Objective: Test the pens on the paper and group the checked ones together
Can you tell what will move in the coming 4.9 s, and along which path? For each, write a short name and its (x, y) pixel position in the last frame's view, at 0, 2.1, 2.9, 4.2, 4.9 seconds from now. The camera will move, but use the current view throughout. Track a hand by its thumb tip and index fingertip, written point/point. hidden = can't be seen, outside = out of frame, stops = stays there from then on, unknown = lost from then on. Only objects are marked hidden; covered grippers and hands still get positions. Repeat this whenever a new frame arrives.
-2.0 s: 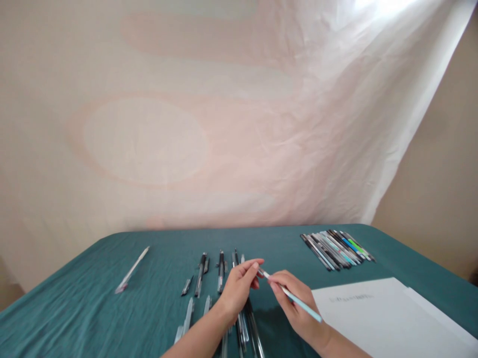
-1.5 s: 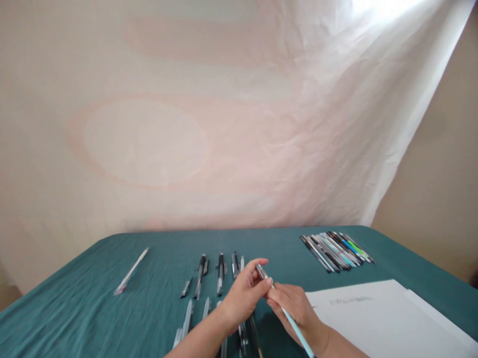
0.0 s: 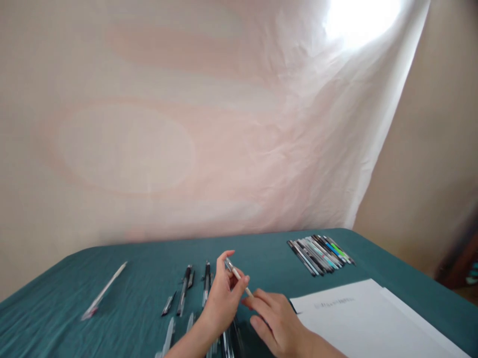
thin black ink refill: hidden hidden (220, 271) (226, 273) (238, 255)
left hand: (248, 275)/(235, 254) (248, 340)/(246, 338) unknown
right hand: (254, 318)/(245, 308) (223, 274)/(219, 272) (229, 277)/(226, 276) (236, 281)/(233, 280) (232, 265)/(235, 273)

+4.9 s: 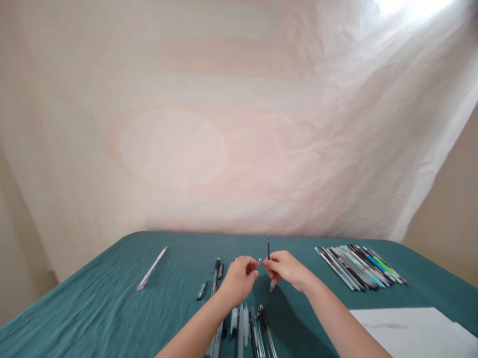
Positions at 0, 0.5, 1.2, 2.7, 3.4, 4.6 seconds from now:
clear pen barrel: (256, 271) (262, 279) (264, 284) (267, 288) (268, 288) (267, 279)
thin black ink refill: (269, 253) (276, 245) (273, 249) (277, 257) (275, 259) (271, 254)
left hand: (254, 273)/(259, 269) (267, 281)/(269, 276) (272, 279)/(273, 275) (277, 284)/(276, 278) (279, 283)/(277, 277) (274, 275)/(272, 269)
right hand: (263, 262)/(266, 270) (270, 249)/(272, 260) (266, 255)/(269, 267) (287, 235)/(284, 229) (280, 241)/(276, 234) (286, 282)/(273, 279)

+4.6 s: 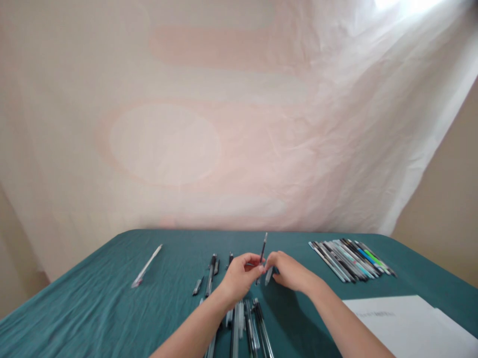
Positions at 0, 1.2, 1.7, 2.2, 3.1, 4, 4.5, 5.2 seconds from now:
clear pen barrel: (260, 272) (261, 277) (260, 273) (259, 272) (259, 262) stops
thin black ink refill: (264, 248) (271, 252) (268, 255) (267, 258) hidden hidden hidden hidden
frosted pen tip section: (269, 274) (281, 230) (276, 240) (276, 245) (272, 244) (269, 247) stops
left hand: (266, 268)/(265, 263) (269, 277)/(270, 272) (269, 270)/(270, 267) (267, 268)/(270, 264) (266, 262)/(266, 257) stops
right hand: (279, 275)/(267, 272) (281, 236)/(277, 229) (274, 249)/(273, 245) (273, 252)/(272, 251) (272, 242)/(271, 245) (273, 239)/(267, 240) (272, 240)/(270, 244) (275, 237)/(265, 235)

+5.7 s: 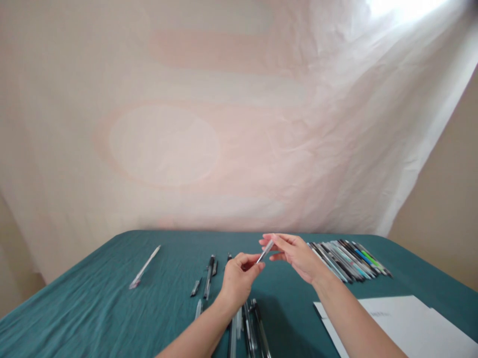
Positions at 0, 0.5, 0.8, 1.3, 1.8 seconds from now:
clear pen barrel: (258, 263) (260, 262) (259, 259) (282, 290) (290, 298)
frosted pen tip section: (267, 248) (265, 248) (247, 239) (271, 261) (276, 268)
left hand: (265, 266)/(264, 260) (266, 265)/(263, 261) (261, 257)/(263, 256) (286, 290)/(288, 289) (299, 301)/(292, 291)
right hand: (274, 237)/(265, 238) (270, 237)/(261, 236) (272, 277)/(264, 236) (296, 331)/(277, 285) (298, 328)/(280, 287)

